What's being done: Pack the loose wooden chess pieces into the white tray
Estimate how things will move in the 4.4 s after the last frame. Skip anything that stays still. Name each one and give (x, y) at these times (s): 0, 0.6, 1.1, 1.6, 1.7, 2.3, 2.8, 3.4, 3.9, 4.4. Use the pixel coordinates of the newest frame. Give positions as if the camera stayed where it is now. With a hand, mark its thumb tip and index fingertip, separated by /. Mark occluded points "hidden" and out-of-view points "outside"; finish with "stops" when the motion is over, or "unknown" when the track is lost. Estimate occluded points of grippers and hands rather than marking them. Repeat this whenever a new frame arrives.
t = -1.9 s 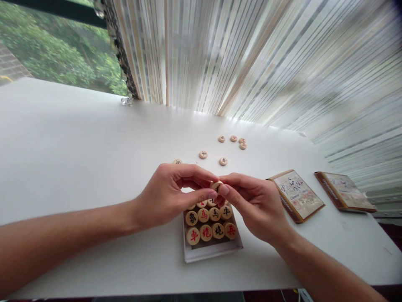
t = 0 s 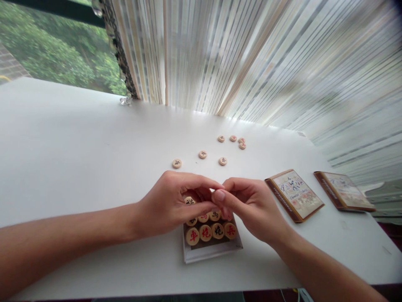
round wooden chess piece with black character: (219, 192) (218, 195) (218, 194) (217, 190) (217, 190) (215, 201) (203, 244) (197, 256) (194, 253) (193, 250)
left hand: (218, 207)/(228, 195) (219, 204)/(224, 190) (219, 205)/(224, 189) (219, 202)/(223, 185) (214, 197)/(217, 189) (207, 200)/(213, 204) (188, 171)/(201, 174) (188, 171)/(202, 176) stops
right hand: (208, 204)/(218, 207) (209, 208)/(217, 202) (216, 200)/(216, 200) (215, 200)/(213, 195) (218, 198)/(212, 190) (213, 208)/(212, 199) (204, 251)/(204, 242) (199, 261)/(204, 265) (201, 257)/(201, 264) (198, 257)/(198, 265)

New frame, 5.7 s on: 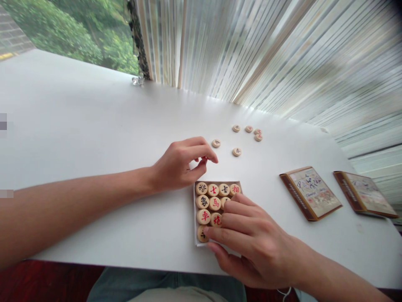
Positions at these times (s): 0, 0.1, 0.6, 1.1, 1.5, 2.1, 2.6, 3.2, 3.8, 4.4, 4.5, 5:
round wooden chess piece with black character: (236, 128) (236, 128) (236, 128) (236, 128) (236, 128) (236, 128) (236, 128) (236, 128) (231, 131) (213, 141) stops
left hand: (203, 159)/(216, 166) (203, 159)/(216, 166) (203, 159)/(215, 166) (202, 158)/(215, 165) (203, 159)/(216, 164) (183, 124)/(190, 123) (183, 133)/(191, 133) (182, 133)/(191, 133) (194, 134)/(198, 134) (216, 141)/(214, 146) stops
right hand: (211, 241)/(206, 242) (213, 241)/(209, 245) (226, 220)/(234, 215) (218, 272)/(217, 246) (220, 242)/(213, 195) (248, 154)/(246, 152) (239, 153)/(238, 145) (235, 132)/(237, 127) (224, 129)/(229, 131) (214, 140)/(210, 140) (215, 141)/(211, 140) (215, 145)/(214, 138)

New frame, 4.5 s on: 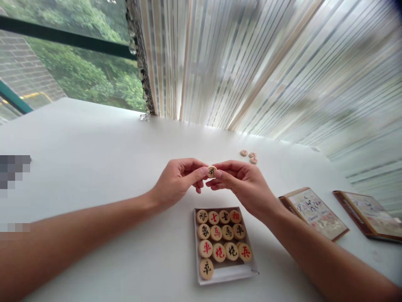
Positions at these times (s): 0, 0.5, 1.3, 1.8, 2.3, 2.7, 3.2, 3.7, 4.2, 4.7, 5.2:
left hand: (213, 171)/(214, 176) (213, 171)/(213, 176) (218, 172)/(218, 172) (219, 178)/(220, 167) (217, 182)/(221, 173) (219, 183)/(221, 171) (218, 183)/(222, 176) (218, 184)/(215, 175) (213, 176)/(213, 169) (213, 175)/(211, 168) (214, 179)/(214, 166)
right hand: (213, 173)/(210, 170) (213, 177)/(212, 169) (215, 172)/(213, 166) (211, 180)/(213, 166) (208, 183)/(210, 172) (215, 171)/(209, 173) (210, 183)/(213, 175) (211, 184)/(208, 173) (208, 187)/(211, 167) (212, 181)/(212, 167) (213, 180)/(212, 165)

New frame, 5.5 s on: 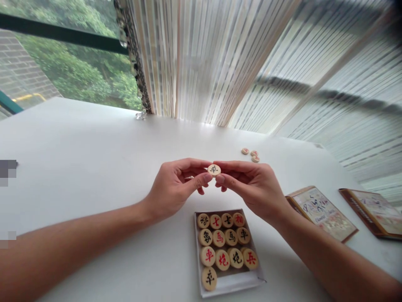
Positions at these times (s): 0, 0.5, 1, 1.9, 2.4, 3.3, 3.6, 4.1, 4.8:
round wooden chess piece with black character: (214, 170) (214, 173) (215, 174) (216, 177) (216, 179) (218, 182) (217, 181) (228, 206) (233, 259)
left hand: (218, 180)/(215, 166) (217, 184)/(212, 165) (217, 182)/(215, 168) (223, 194)/(226, 182) (219, 189)/(219, 176) (218, 191)/(222, 178) (220, 191)/(221, 174) (223, 212)/(226, 216) (211, 202)/(228, 208)
right hand: (214, 180)/(213, 167) (213, 183)/(215, 167) (213, 183)/(213, 167) (209, 187)/(219, 194) (213, 188)/(216, 191) (219, 177)/(218, 193) (217, 189)/(210, 188) (226, 223)/(220, 204) (230, 270)/(231, 259)

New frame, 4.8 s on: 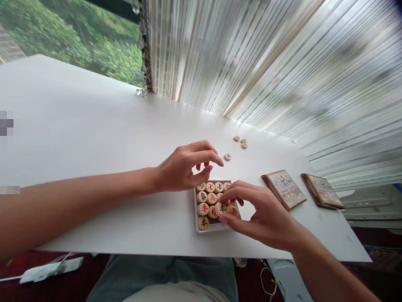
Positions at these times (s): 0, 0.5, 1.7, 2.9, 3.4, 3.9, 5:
round wooden chess piece with black character: (222, 208) (208, 222) (205, 222) stops
left hand: (210, 167)/(223, 170) (211, 168)/(223, 172) (210, 168)/(223, 173) (210, 169)/(221, 173) (210, 170)/(221, 174) (210, 170)/(221, 174) (205, 163)/(216, 165)
right hand: (220, 213)/(221, 207) (209, 227)/(205, 220) (210, 223)/(208, 227) (220, 222)/(214, 229) (228, 222)/(228, 234) (236, 225)/(235, 235) (245, 209)/(243, 219)

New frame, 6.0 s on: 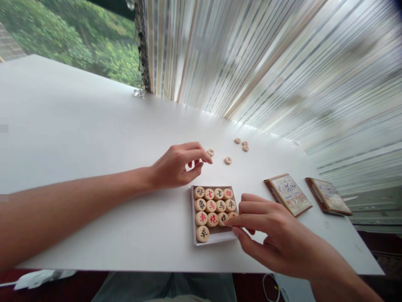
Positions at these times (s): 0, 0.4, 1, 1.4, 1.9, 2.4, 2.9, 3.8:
round wooden chess piece with red character: (246, 148) (246, 148) (246, 148) (246, 148) (246, 148) (246, 147) (241, 142) (218, 150)
left hand: (200, 163)/(211, 166) (190, 146)/(199, 148) (189, 142)/(191, 142) (192, 150)/(193, 152) (192, 152)/(193, 154) (192, 152)/(193, 154) (192, 148)/(194, 151) (221, 154)/(218, 154)
right hand: (235, 227)/(224, 236) (242, 143)/(238, 146) (242, 139)/(241, 143) (228, 156)/(227, 159) (255, 139)/(252, 141) (243, 147)/(248, 151) (236, 145)/(239, 145) (217, 158)/(217, 150)

